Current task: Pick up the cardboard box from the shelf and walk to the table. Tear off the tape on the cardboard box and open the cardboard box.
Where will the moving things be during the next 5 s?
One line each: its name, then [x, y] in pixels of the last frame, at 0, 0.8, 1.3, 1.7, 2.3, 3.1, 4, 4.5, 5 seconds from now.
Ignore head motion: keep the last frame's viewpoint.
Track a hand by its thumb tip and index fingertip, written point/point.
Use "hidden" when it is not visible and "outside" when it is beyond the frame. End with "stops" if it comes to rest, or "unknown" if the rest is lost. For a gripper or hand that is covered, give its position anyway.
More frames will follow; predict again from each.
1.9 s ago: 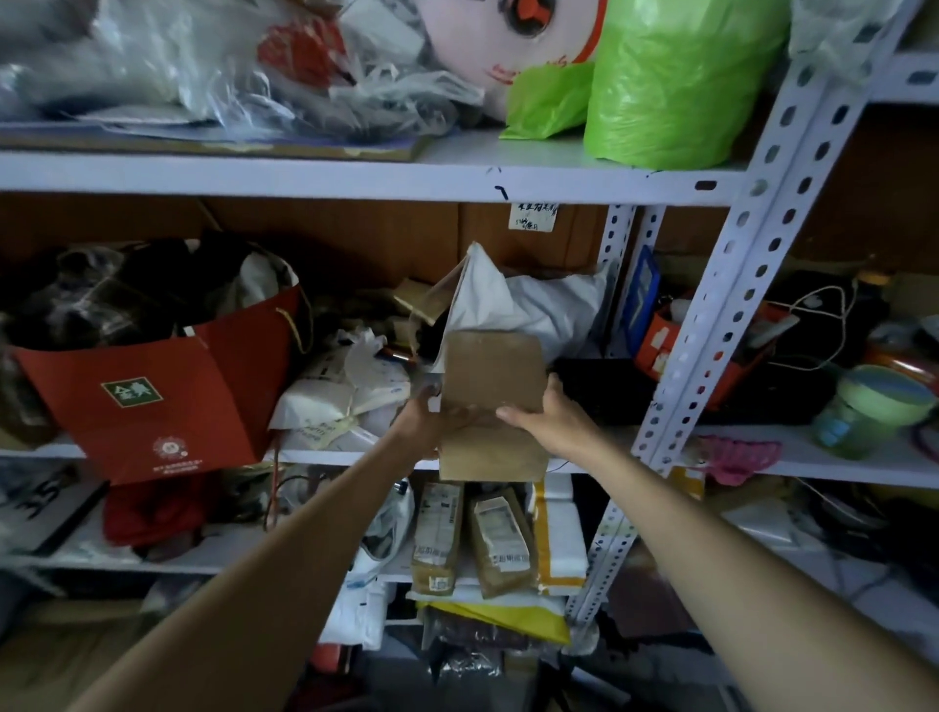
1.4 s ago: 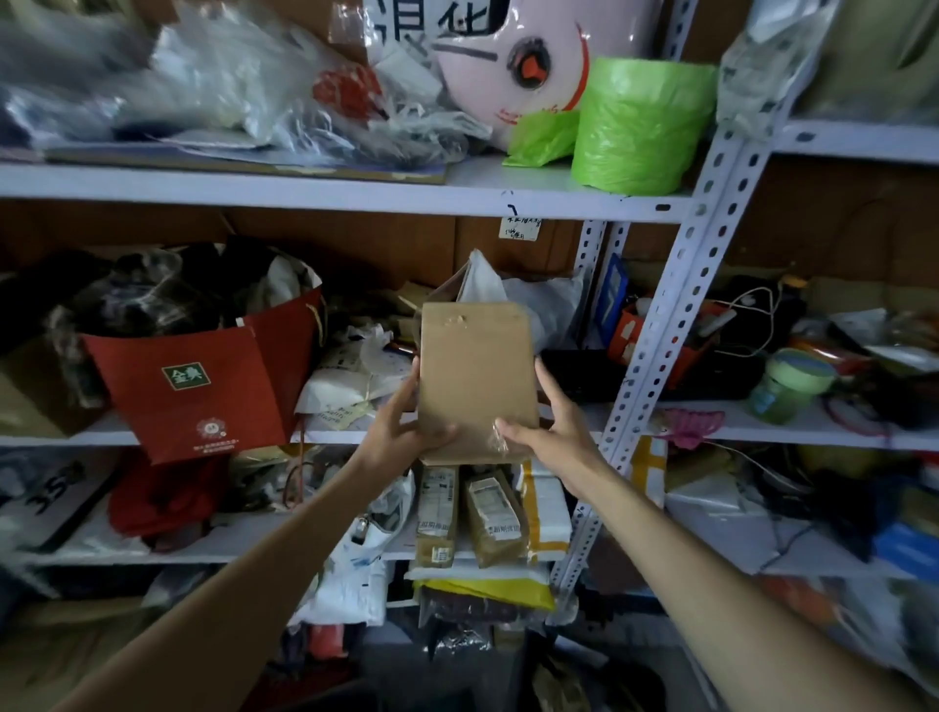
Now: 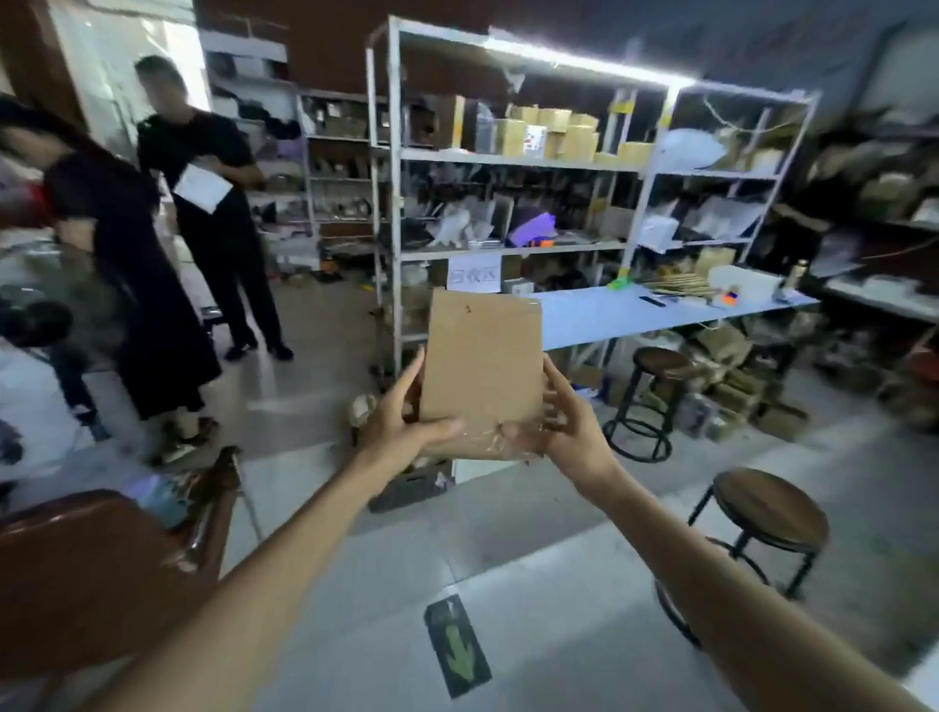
small brown cardboard box: [483, 374] [773, 358] [878, 352] outside outside outside outside outside outside
left hand: [469, 430]/[426, 344] [739, 383]/[736, 327] [843, 368]/[851, 328] [903, 377]/[929, 348] outside outside outside outside outside
right hand: [504, 436]/[539, 355] [766, 399]/[847, 365] [863, 382]/outside [919, 389]/outside outside outside outside outside outside

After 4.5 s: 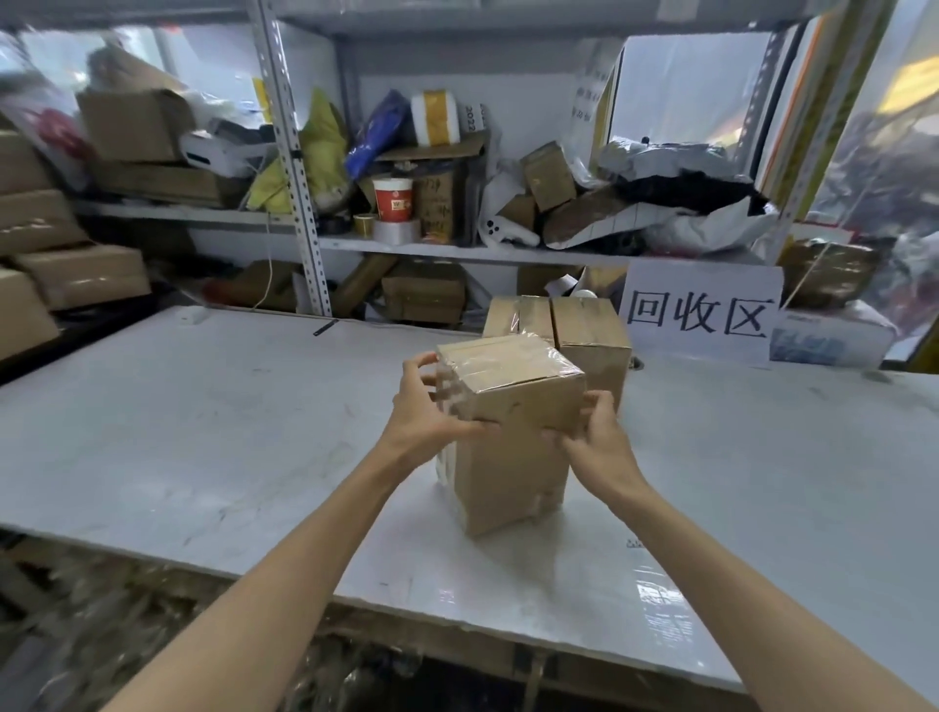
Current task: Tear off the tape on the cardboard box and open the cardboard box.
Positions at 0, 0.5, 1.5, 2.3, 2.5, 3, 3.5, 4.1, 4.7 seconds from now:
small brown cardboard box: [508, 433] [453, 397] [464, 438] [450, 416] [449, 417] [445, 420] [410, 409] [424, 418] [425, 410]
left hand: [501, 420]/[443, 351] [514, 439]/[451, 332] [476, 452]/[447, 324] [465, 452]/[450, 335] [465, 446]/[445, 333] [454, 450]/[434, 336] [472, 425]/[423, 320] [490, 425]/[430, 311] [494, 418]/[445, 301]
right hand: [541, 434]/[571, 397] [478, 392]/[478, 346] [504, 437]/[482, 375] [476, 434]/[485, 426] [486, 424]/[493, 418] [470, 420]/[480, 420] [449, 402]/[468, 355] [461, 399]/[494, 366] [489, 411]/[489, 416]

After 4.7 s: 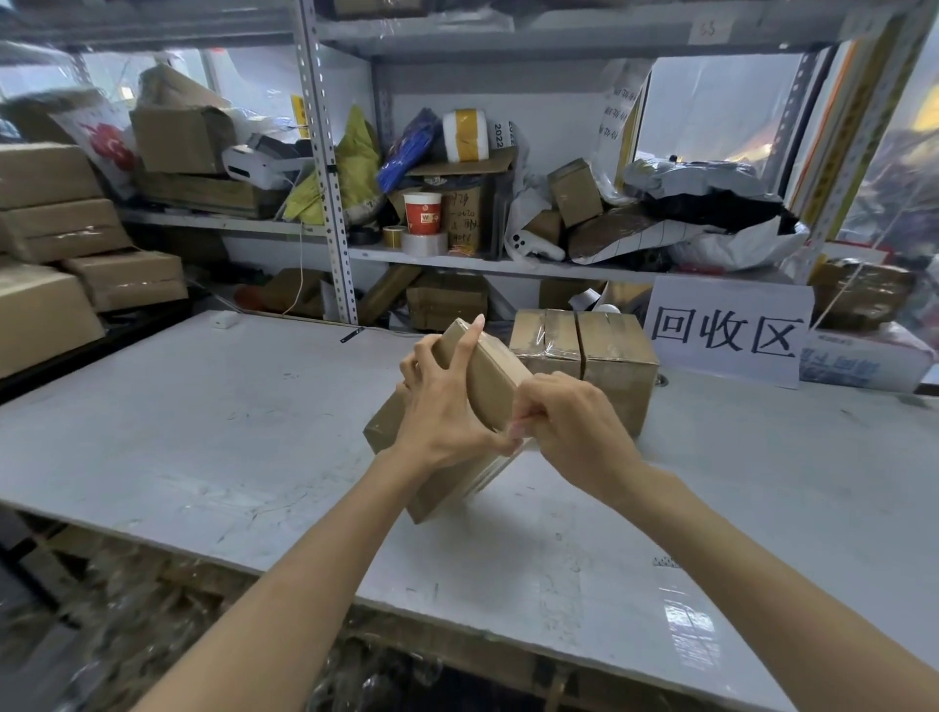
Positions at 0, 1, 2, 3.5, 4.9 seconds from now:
small brown cardboard box: [458, 418] [460, 415] [453, 416] [471, 399] [479, 441]
strip of clear packing tape: hidden hidden hidden [533, 445] [518, 421]
left hand: [524, 429]/[479, 314] [489, 401]/[447, 322] [493, 435]/[440, 332] [494, 451]/[443, 347] [491, 413]/[410, 355]
right hand: [520, 422]/[521, 427] [507, 384]/[508, 379] [488, 385]/[516, 386] [538, 388]/[536, 393] [515, 403]/[540, 380]

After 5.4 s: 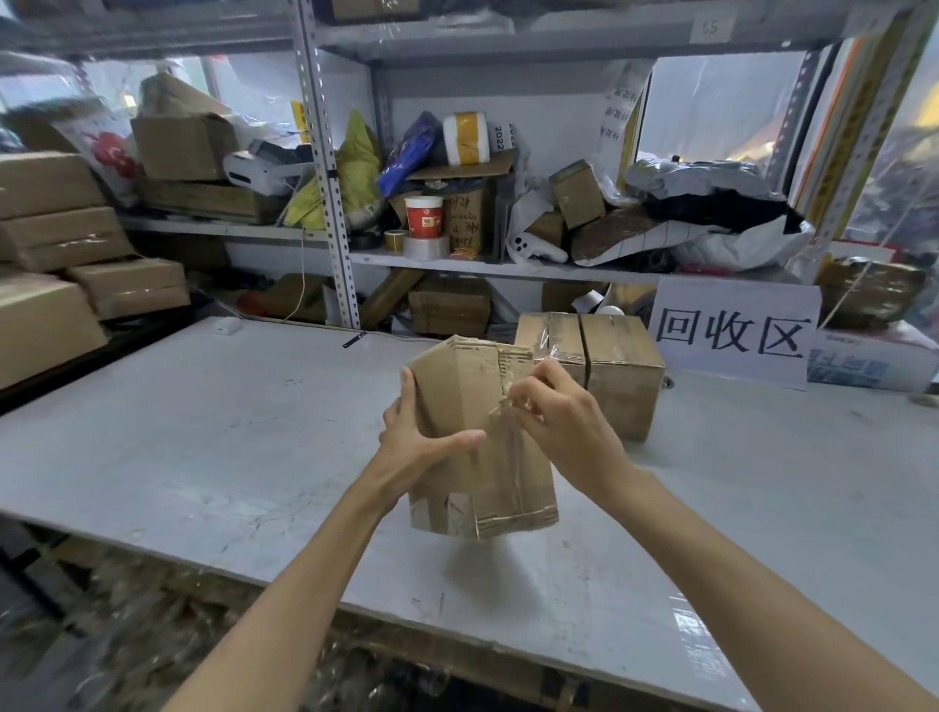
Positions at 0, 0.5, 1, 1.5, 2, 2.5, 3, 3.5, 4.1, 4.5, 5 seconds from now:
small brown cardboard box: [478, 437] [481, 438] [483, 430] [478, 426] [475, 424] [467, 422] [464, 427] [467, 414] [457, 414] [441, 421] [447, 418]
strip of clear packing tape: [508, 418] [510, 434] [511, 450] [501, 436] [494, 452] [486, 463] [491, 449] [506, 461] [513, 456] [517, 459] [490, 445]
left hand: [487, 428]/[409, 364] [482, 431]/[430, 367] [492, 441]/[428, 372] [485, 436]/[424, 375] [482, 443]/[425, 377] [473, 433]/[422, 383] [472, 428]/[416, 393] [489, 416]/[397, 384] [494, 412]/[392, 390] [477, 406]/[380, 401] [487, 418]/[394, 397]
right hand: [510, 408]/[513, 404] [521, 409]/[524, 397] [511, 438]/[497, 440] [495, 451]/[508, 426] [502, 441]/[503, 436] [505, 455]/[502, 457] [485, 464]/[498, 445] [510, 461]/[501, 448] [500, 479]/[515, 468] [488, 471]/[496, 443] [499, 458]/[499, 456]

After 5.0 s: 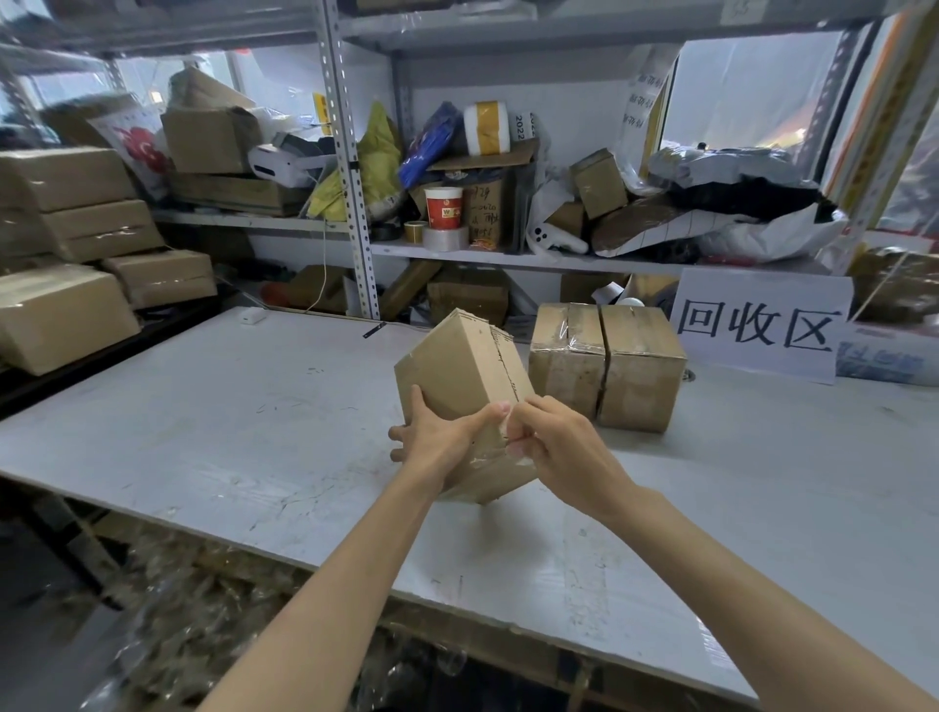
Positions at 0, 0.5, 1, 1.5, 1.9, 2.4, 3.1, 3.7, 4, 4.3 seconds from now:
small brown cardboard box: [467, 405] [453, 417] [473, 419] [477, 442] [504, 442] [508, 444] [507, 446] [506, 444] [506, 444] [493, 439]
strip of clear packing tape: [509, 432] [509, 439] [530, 429] [552, 430] [540, 423] [569, 428] [560, 437] [567, 444] [596, 457] [584, 432]
left hand: [507, 405]/[415, 384] [478, 391]/[402, 403] [477, 404]/[446, 397] [479, 416]/[434, 389] [522, 418]/[461, 380] [523, 420]/[461, 380] [519, 419]/[459, 381] [520, 420]/[459, 381] [518, 418]/[458, 380] [500, 411]/[442, 383]
right hand: [518, 444]/[519, 442] [509, 443]/[511, 444] [513, 435]/[531, 427] [568, 431]/[566, 417] [548, 425]/[549, 406] [571, 436]/[582, 407] [565, 444]/[555, 427] [557, 448]/[565, 438] [591, 453]/[595, 440] [582, 429]/[594, 411]

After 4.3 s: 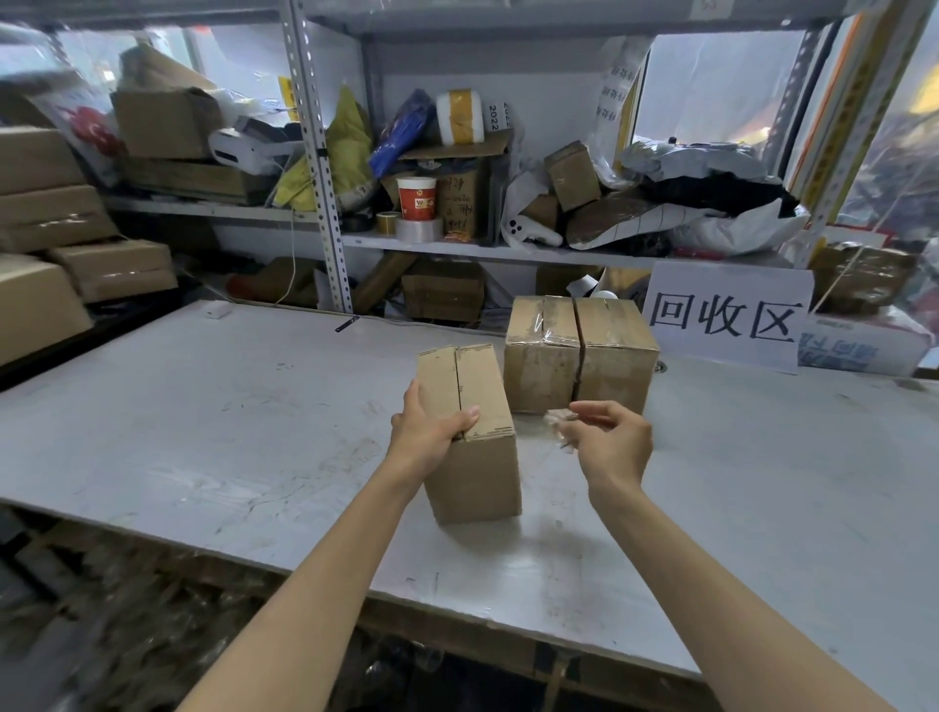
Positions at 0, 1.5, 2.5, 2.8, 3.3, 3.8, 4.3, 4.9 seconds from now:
small brown cardboard box: [468, 433] [433, 406] [477, 426] [448, 407] [449, 417] [450, 416] [440, 422] [450, 430]
strip of clear packing tape: [559, 424] [543, 424] [566, 503] stops
left hand: [475, 405]/[416, 377] [390, 382]/[380, 398] [431, 361]/[437, 393] [431, 346]/[409, 323] [441, 352]/[414, 330] [457, 359]/[423, 335] [473, 389]/[404, 322] [497, 439]/[404, 318]
right hand: [557, 421]/[569, 403] [554, 413]/[555, 401] [512, 454]/[506, 385] [501, 396]/[514, 377] [462, 426]/[458, 399] [475, 422]/[488, 425] [484, 419]/[499, 413] [464, 409]/[498, 363]

